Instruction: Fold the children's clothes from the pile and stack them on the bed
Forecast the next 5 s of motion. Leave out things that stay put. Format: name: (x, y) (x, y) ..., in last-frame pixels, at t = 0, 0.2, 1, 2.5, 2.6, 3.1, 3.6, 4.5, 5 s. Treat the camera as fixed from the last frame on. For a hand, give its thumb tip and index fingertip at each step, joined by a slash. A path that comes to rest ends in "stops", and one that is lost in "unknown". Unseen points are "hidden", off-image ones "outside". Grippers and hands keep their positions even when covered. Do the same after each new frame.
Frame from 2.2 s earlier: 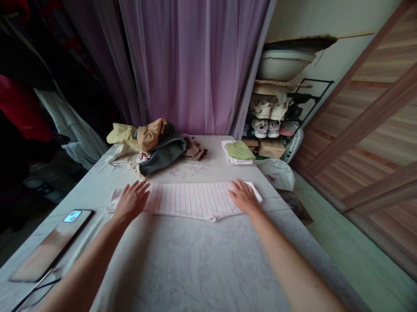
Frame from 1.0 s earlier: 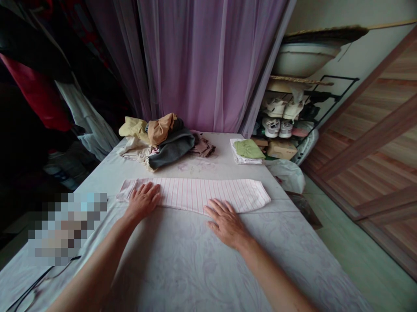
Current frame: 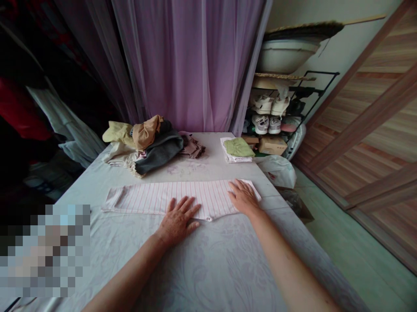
pink striped children's pants: (186, 193) (186, 193) (186, 193) (188, 199) (193, 200) (206, 196) (210, 194) (210, 198) (212, 195)
left hand: (199, 223)/(200, 205) (185, 215)/(185, 200) (118, 197)/(112, 191) (121, 190)/(119, 183) (137, 186)/(134, 178) (190, 192)/(189, 181) (203, 192)/(200, 182) (164, 211)/(159, 208) (162, 212)/(163, 209)
right hand: (230, 191)/(229, 182) (231, 192)/(229, 184) (189, 219)/(184, 207) (220, 200)/(216, 197) (218, 201)/(213, 197) (212, 201)/(208, 196) (211, 192)/(209, 187) (207, 185)/(205, 177) (167, 183)/(169, 185)

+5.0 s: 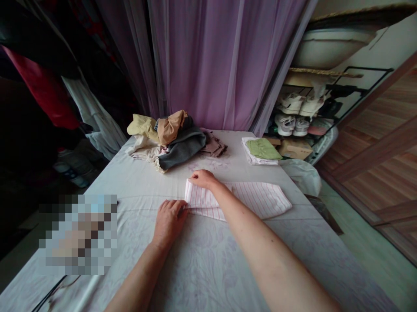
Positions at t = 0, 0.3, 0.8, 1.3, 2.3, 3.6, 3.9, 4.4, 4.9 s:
left hand: (186, 209)/(186, 207) (184, 211)/(186, 210) (184, 211)/(189, 206) (182, 214)/(189, 206) (186, 206)/(187, 206) (183, 210)/(187, 207) (185, 212)/(189, 208) (188, 206)/(188, 207) (189, 207)/(191, 199)
right hand: (189, 180)/(190, 182) (187, 181)/(188, 181) (190, 180)/(188, 176) (193, 197)/(188, 190) (208, 206)/(203, 205) (208, 206)/(205, 208) (205, 209)/(202, 208) (230, 195)/(231, 190) (225, 192)/(232, 180)

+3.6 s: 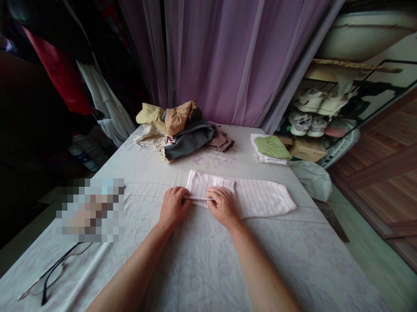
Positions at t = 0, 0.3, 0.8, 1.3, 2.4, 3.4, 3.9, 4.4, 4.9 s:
left hand: (185, 199)/(189, 197) (186, 201)/(190, 198) (189, 196)/(189, 197) (191, 197)/(194, 190) (192, 171)/(190, 170) (215, 187)/(216, 178) (225, 190)/(226, 180) (235, 192)/(231, 179) (238, 206)/(235, 187)
right hand: (209, 198)/(206, 200) (207, 201)/(204, 199) (233, 189)/(234, 185) (228, 186)/(236, 175) (230, 189)/(232, 177) (219, 199)/(216, 187) (255, 193)/(241, 195) (258, 191)/(242, 195) (258, 191)/(242, 195)

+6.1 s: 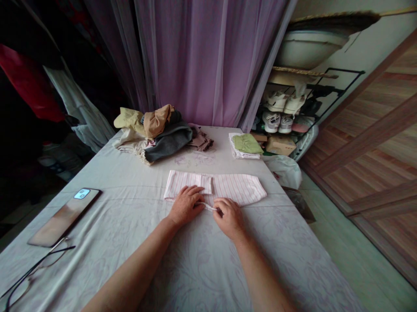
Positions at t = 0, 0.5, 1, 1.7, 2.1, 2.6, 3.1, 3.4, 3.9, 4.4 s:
pink striped children's pants: (216, 189) (216, 188) (216, 188) (216, 188) (218, 187) (221, 187) (234, 181) (240, 186) (240, 188) (234, 189)
left hand: (202, 205)/(203, 203) (204, 203)/(204, 203) (202, 202)/(204, 202) (169, 188)/(167, 181) (171, 190)/(167, 192) (211, 176)/(204, 179) (216, 177)/(217, 172) (233, 202)/(232, 188) (231, 192)/(228, 180) (237, 201)/(227, 178)
right hand: (217, 208)/(212, 209) (217, 212)/(212, 213) (216, 209)/(211, 208) (206, 205)/(202, 195) (206, 202)/(201, 192) (216, 168)/(201, 170) (246, 179)/(242, 174) (258, 186)/(252, 179) (261, 179)/(257, 170) (239, 183)/(238, 174)

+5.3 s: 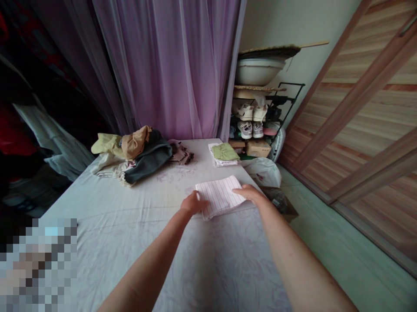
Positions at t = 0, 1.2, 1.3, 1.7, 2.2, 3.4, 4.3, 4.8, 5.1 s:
pink striped children's pants: (220, 196) (191, 197) (191, 197) (191, 197) (191, 197) (195, 198) (191, 197) (195, 192) (216, 170)
left hand: (207, 203)/(198, 193) (190, 206)/(189, 192) (190, 205)/(188, 192) (189, 206)/(186, 193) (180, 224)/(183, 205) (170, 212)/(170, 200) stops

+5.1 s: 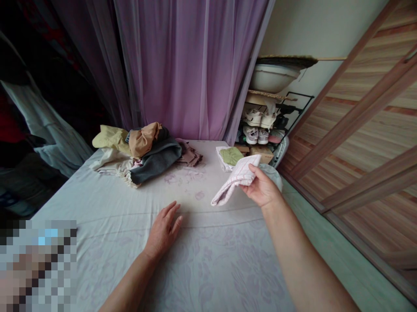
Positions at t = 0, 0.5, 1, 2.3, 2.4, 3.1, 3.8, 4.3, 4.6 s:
pink striped children's pants: (237, 178) (246, 131) (235, 155) stops
left hand: (179, 218)/(180, 207) (178, 220)/(179, 208) (178, 223)/(181, 209) (180, 222)/(183, 211) (180, 222)/(183, 211) (181, 222)/(185, 215) (181, 221)/(186, 216) (177, 219)/(181, 216) (176, 219)/(181, 216)
right hand: (245, 167)/(245, 165) (248, 131)/(249, 130) (236, 160)/(237, 160) (233, 163)/(233, 165) (235, 164)/(232, 167) (218, 185)/(219, 185) (213, 200)/(213, 199) (214, 210)/(213, 209) (216, 214)/(213, 212)

